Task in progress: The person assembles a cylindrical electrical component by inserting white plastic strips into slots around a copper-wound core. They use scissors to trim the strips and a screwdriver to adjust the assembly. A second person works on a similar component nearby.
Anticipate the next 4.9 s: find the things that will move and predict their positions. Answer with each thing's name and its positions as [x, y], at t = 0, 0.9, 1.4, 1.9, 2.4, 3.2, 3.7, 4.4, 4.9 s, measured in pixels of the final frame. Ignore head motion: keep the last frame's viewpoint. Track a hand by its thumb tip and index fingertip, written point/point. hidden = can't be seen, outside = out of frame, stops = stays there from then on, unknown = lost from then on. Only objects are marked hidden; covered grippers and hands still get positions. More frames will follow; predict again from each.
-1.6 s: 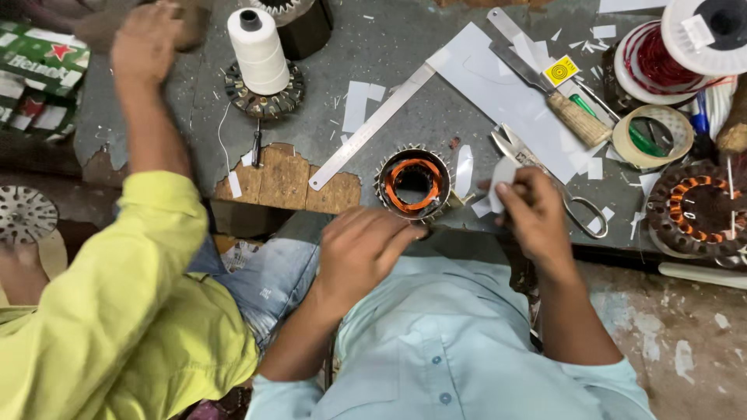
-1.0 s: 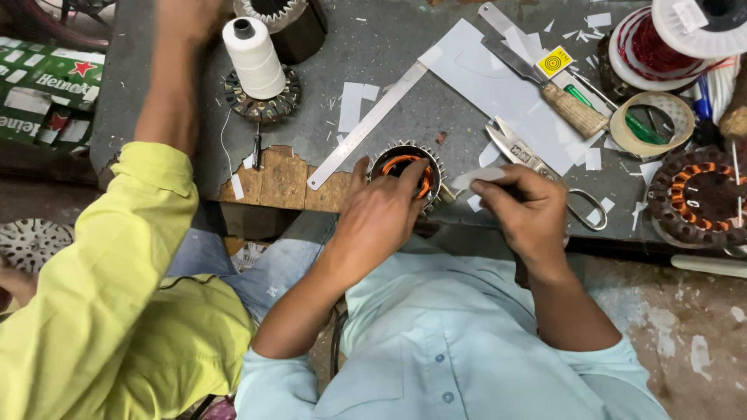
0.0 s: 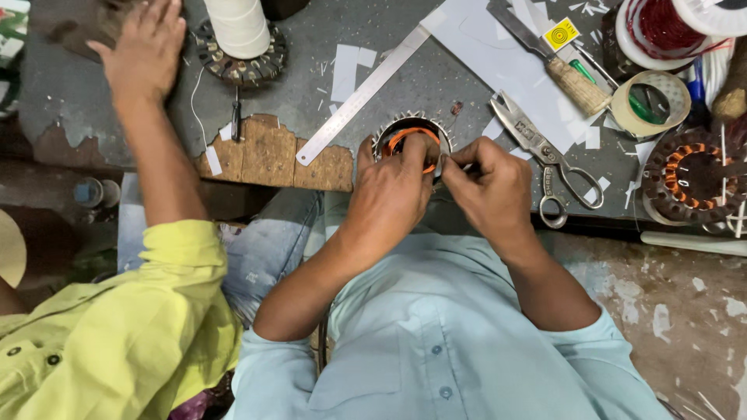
finned motor housing with copper windings: [412, 149] [413, 158] [403, 163] [398, 166] [402, 164] [416, 161] [411, 162] [411, 162] [414, 170]
rounded white insulation piece: [442, 157] [423, 131] [418, 137] hidden hidden hidden hidden hidden hidden
left hand: [429, 172]/[427, 148] [401, 149]/[398, 131] [390, 147]/[405, 121] [386, 150]/[397, 127] [388, 151]/[401, 131] [407, 153]/[408, 138] [382, 141]/[385, 111] [408, 234]/[329, 158] [445, 214]/[363, 168]
right hand: [446, 159]/[459, 160] [436, 144]/[448, 143] [425, 144]/[425, 120] [419, 149]/[418, 140] [421, 146]/[422, 131] [430, 149]/[438, 110] [462, 140]/[474, 105] [487, 100]/[478, 90] [487, 137]/[473, 125]

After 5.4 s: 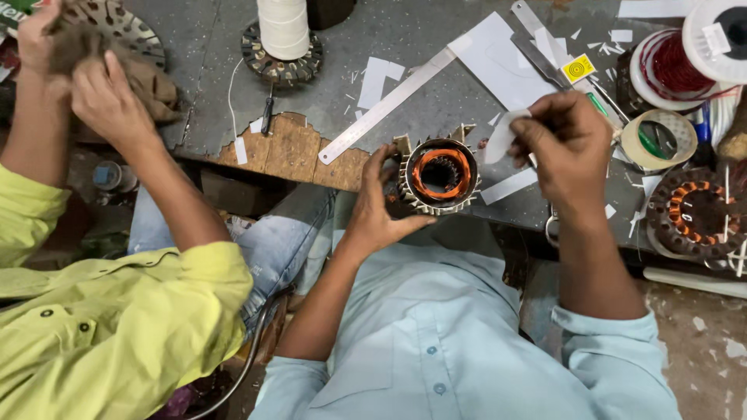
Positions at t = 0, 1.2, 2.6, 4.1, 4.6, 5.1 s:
finned motor housing with copper windings: [440, 176] [457, 179] stops
rounded white insulation piece: [503, 135] [512, 180] [467, 156] [475, 163] [470, 156] [462, 154]
left hand: [431, 222]/[381, 146] [464, 204]/[476, 141] [438, 168]/[435, 151] [438, 168]/[436, 155] [439, 172]/[448, 150] [442, 168]/[444, 149]
right hand: [525, 124]/[536, 118] [527, 173]/[535, 180] [478, 167]/[488, 165] [477, 173]/[491, 174] [479, 173]/[495, 176] [473, 169]/[484, 166]

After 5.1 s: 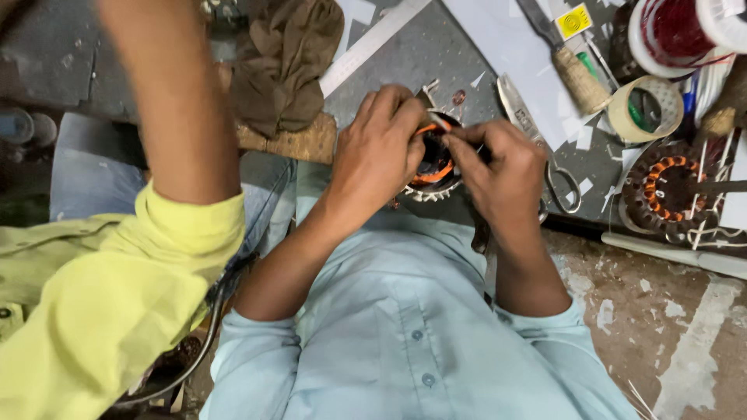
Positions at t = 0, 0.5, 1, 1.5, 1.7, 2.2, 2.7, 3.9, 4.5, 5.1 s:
left hand: [416, 137]/[419, 115] [416, 137]/[435, 114] [416, 144]/[435, 121] [427, 175]/[453, 144] [402, 153]/[452, 118] [431, 173]/[454, 140] [440, 180]/[459, 163] [439, 177]/[427, 173] [388, 204]/[379, 188] [346, 207]/[353, 197]
right hand: [450, 139]/[463, 135] [452, 129]/[451, 102] [460, 129]/[454, 108] [482, 136]/[475, 125] [491, 143]/[487, 133] [480, 160]/[477, 155] [488, 162]/[485, 156] [484, 162]/[482, 156] [489, 159]/[487, 155] [394, 196]/[396, 183]

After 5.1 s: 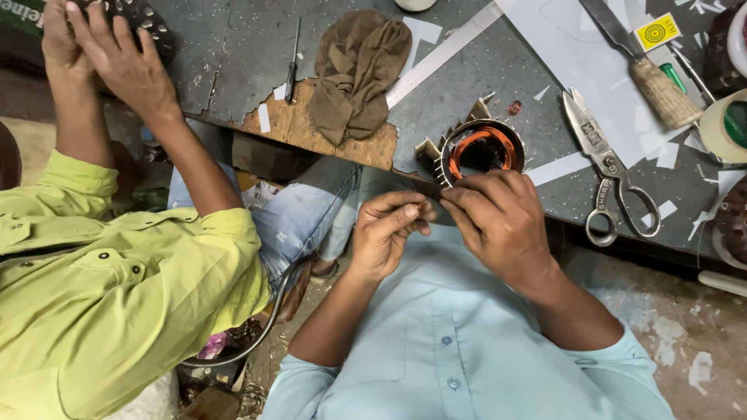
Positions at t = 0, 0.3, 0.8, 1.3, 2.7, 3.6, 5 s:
left hand: [402, 214]/[410, 205] [187, 85]/[169, 46] [442, 184]/[449, 173] [121, 278]/[78, 267] [525, 121]/[522, 112] [497, 161]/[525, 95] [430, 75]/[441, 61]
right hand: [447, 203]/[449, 190] [459, 202]/[461, 196] [539, 252]/[536, 255] outside outside outside [506, 76]/[516, 35]

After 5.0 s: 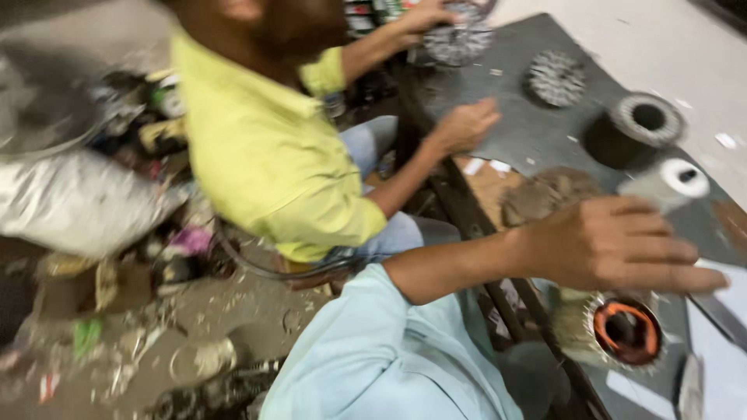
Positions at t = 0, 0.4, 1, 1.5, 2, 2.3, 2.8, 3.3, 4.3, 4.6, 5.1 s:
large metal scissors: [691, 394] [691, 394] [691, 394] [691, 394] [691, 394] [691, 394] outside outside outside outside outside
flat metal tool with wooden handle: [724, 321] [247, 150] hidden hidden hidden hidden hidden hidden hidden hidden hidden
left hand: [697, 274]/outside [227, 147]/[236, 133] outside [163, 258]/[55, 191] [346, 392]/[368, 363] [496, 399]/[495, 393] outside outside outside outside outside
right hand: [677, 321]/[709, 304] [628, 309]/[648, 290] [463, 260]/[465, 241] [431, 249]/[433, 236] unknown

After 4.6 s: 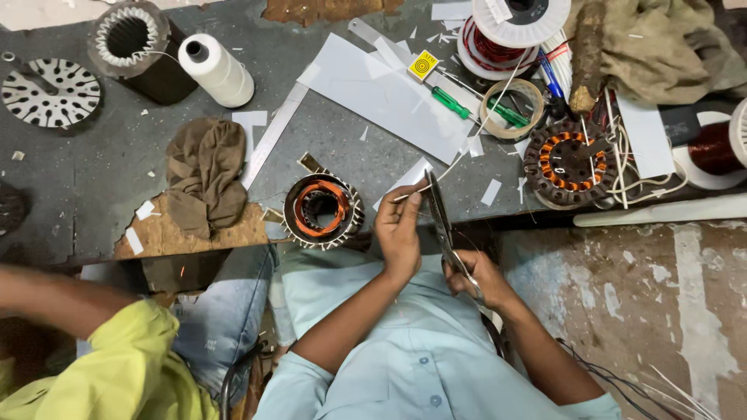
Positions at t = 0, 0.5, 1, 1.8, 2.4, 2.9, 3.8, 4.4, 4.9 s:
large metal scissors: [446, 238] [457, 239] [447, 169] [549, 210] [269, 307] [274, 304] [498, 235] [395, 173] [468, 165]
long thin white sleeve: [484, 120] [491, 136] stops
short white sleeve piece: hidden [411, 183] [348, 194] [198, 221] [117, 232] [55, 231] [257, 175] [260, 172] [227, 189]
left hand: [415, 197]/[415, 188] [413, 189]/[416, 182] [317, 355]/[328, 343] [203, 229]/[198, 222] [130, 245]/[123, 238] [86, 232]/[104, 225] [257, 187]/[257, 174] [256, 185]/[250, 174] [226, 199]/[222, 188]
right hand: [451, 282]/[453, 278] [459, 272]/[462, 272] [471, 216]/[470, 205] [555, 255]/[564, 233] [298, 353]/[301, 346] [303, 356]/[321, 342] [461, 237]/[474, 228] [399, 226]/[439, 200] [472, 197]/[485, 180]

